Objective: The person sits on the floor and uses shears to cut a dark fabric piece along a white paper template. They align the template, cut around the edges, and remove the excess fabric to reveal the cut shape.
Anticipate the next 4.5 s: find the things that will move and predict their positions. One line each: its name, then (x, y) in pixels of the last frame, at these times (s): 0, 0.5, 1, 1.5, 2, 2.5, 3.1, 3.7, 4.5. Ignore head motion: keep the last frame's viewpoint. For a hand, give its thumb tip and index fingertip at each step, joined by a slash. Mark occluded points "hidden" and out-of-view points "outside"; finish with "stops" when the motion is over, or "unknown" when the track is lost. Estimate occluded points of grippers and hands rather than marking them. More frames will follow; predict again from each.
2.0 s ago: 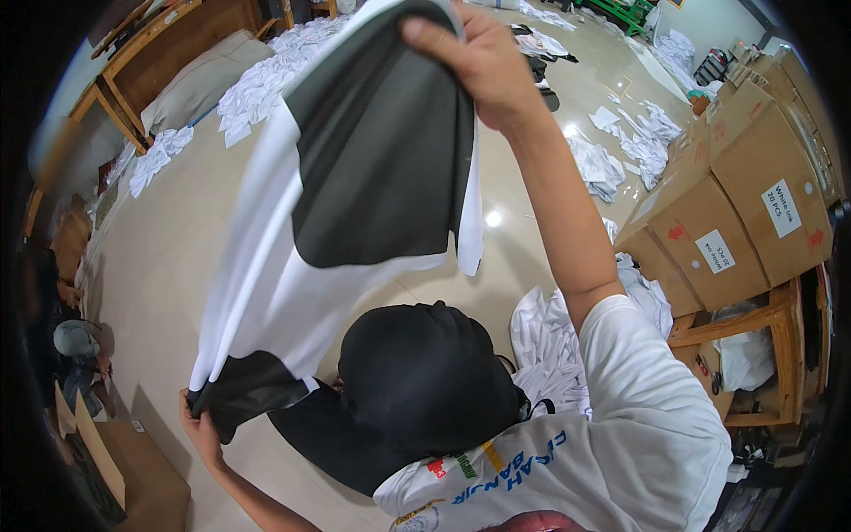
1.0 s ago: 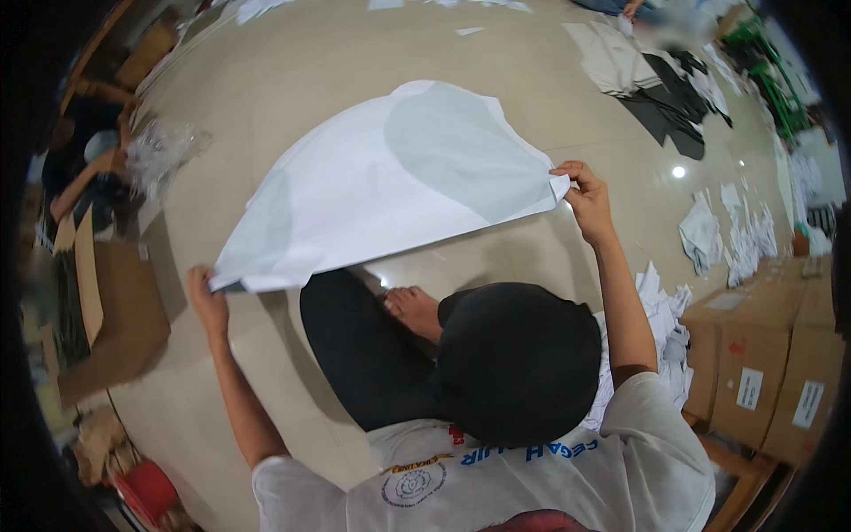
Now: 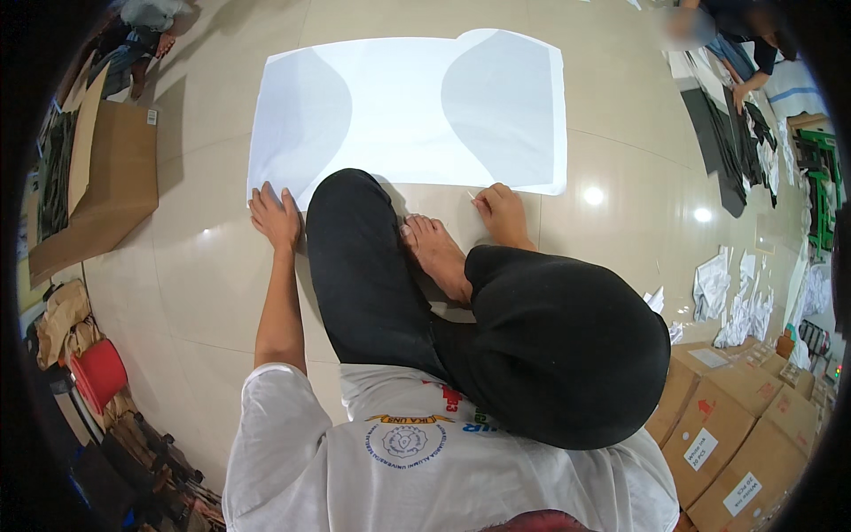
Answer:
white fabric with dark printed panels: (402, 113) (402, 113) (398, 115) (394, 115) (391, 117) (398, 114) (388, 126) (367, 153) (368, 150)
left hand: (285, 192)/(265, 184) (274, 200)/(251, 198) (257, 198)/(249, 202) (261, 209)/(242, 202) (257, 218)/(249, 205) (249, 198)/(249, 186) (190, 189)/(192, 176) (199, 141)/(201, 149) (219, 117)/(218, 125)
right hand: (478, 202)/(483, 201) (593, 212)/(600, 211) (549, 192)/(555, 196) (556, 190)/(567, 186) (553, 200)/(557, 196) (555, 187)/(554, 174) (568, 203)/(571, 192) (520, 129)/(527, 133) (525, 119)/(532, 125)

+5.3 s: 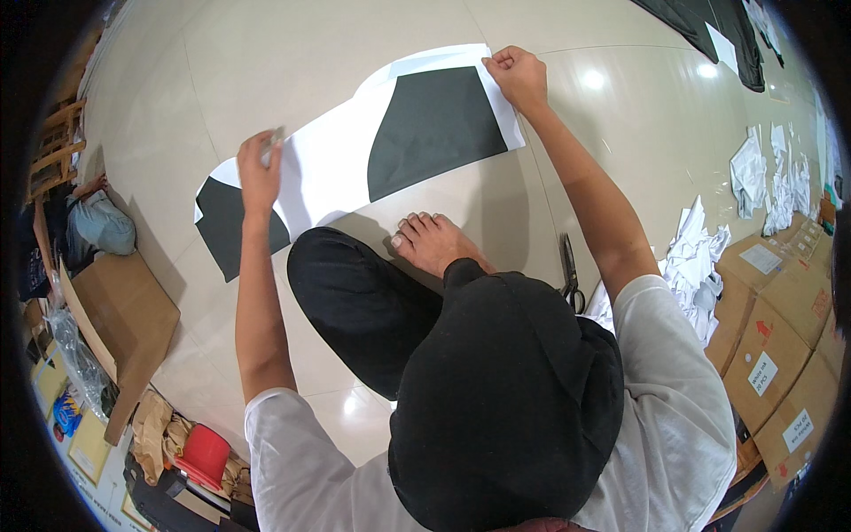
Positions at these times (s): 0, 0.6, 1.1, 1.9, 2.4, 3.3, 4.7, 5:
black shears: (570, 275) (570, 275) (570, 275) (570, 275) (570, 275) (533, 242) (492, 210) (495, 211)
left hand: (282, 142)/(273, 132) (460, 106)/(444, 72) (469, 115)/(457, 79) (472, 113)/(455, 77) (490, 120)/(466, 81) (491, 117)/(467, 80) unknown
right hand: (487, 61)/(497, 63) (491, 74)/(505, 65) (492, 80)/(502, 69) (503, 133)/(515, 104) (571, 282)/(579, 279) (546, 236)/(546, 244) (519, 215)/(524, 224) (520, 217)/(526, 226)

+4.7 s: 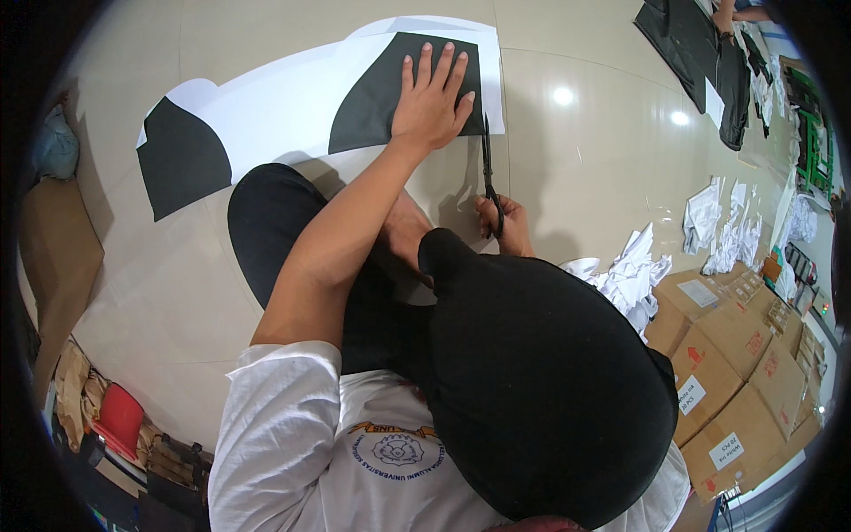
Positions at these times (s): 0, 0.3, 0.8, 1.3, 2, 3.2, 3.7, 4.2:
black shears: (489, 180) (490, 182) (489, 184) (490, 172) (483, 165) (481, 157) (480, 151) (480, 142)
right hand: (478, 200)/(480, 211) (478, 203)/(481, 213) (479, 205)/(481, 216) (480, 195)/(481, 206) (477, 192)/(480, 200) (478, 179)/(481, 190) (478, 177)/(480, 190) (476, 167)/(479, 179)

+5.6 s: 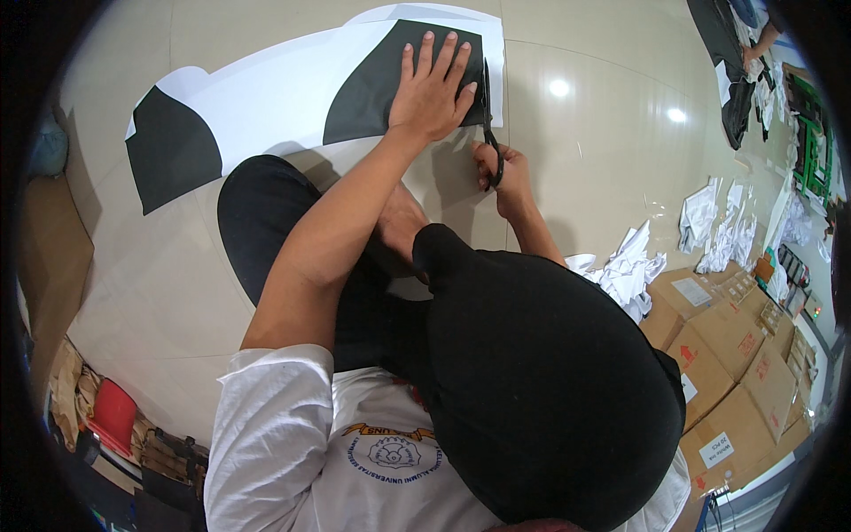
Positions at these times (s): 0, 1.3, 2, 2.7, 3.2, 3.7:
black shears: (488, 125) (488, 105) (488, 102) (488, 96) stops
right hand: (475, 144)/(480, 158) (474, 124)/(480, 138) (474, 121)/(481, 134) (474, 116)/(481, 127) (475, 103)/(481, 117) (475, 104)/(482, 118)

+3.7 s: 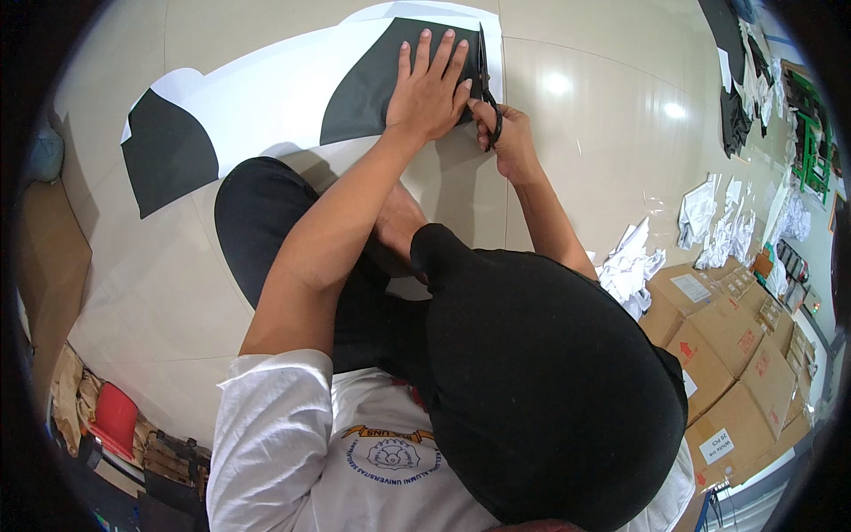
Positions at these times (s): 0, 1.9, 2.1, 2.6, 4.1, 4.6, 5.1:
white fabric with dark printed panels: (271, 96) (271, 96) (271, 96) (271, 96) (255, 98) (262, 90) (266, 125)
black shears: (485, 88) (488, 77) (487, 71) (507, 79) hidden hidden hidden
left hand: (467, 82)/(465, 43) (466, 81)/(465, 43) (467, 82)/(464, 43) (467, 81)/(463, 42) (347, 36)/(336, 20) (338, 40)/(336, 32) (397, 107)/(390, 87)
right hand: (473, 102)/(480, 116) (475, 90)/(484, 103) (475, 85)/(484, 99) (491, 92)/(498, 107) (362, 188)/(353, 170) (364, 186)/(359, 169) (437, 133)/(444, 84)

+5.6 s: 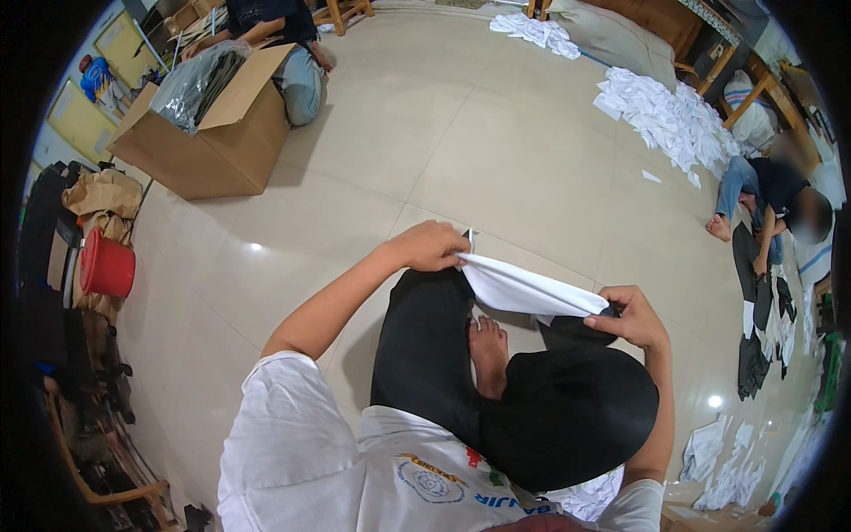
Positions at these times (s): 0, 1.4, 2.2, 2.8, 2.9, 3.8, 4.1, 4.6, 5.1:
white fabric with dark printed panels: (512, 286) (535, 222) (494, 226) stops
black shears: hidden (607, 404) (607, 404) hidden hidden hidden (567, 352) (533, 307) (536, 300)
small pointed white fabric scraps: hidden (514, 327) (574, 390) hidden hidden hidden hidden hidden hidden
left hand: (464, 263)/(463, 252) (452, 139)/(455, 118) (417, 236)/(406, 210) (385, 252)/(371, 228) unknown
right hand: (588, 322)/(593, 316) (659, 224)/(668, 225) (584, 394)/(588, 383) (468, 328)/(470, 327) (468, 333)/(471, 327) (472, 335)/(475, 324) (473, 336)/(474, 324) (515, 341)/(514, 355) (518, 338)/(519, 354)

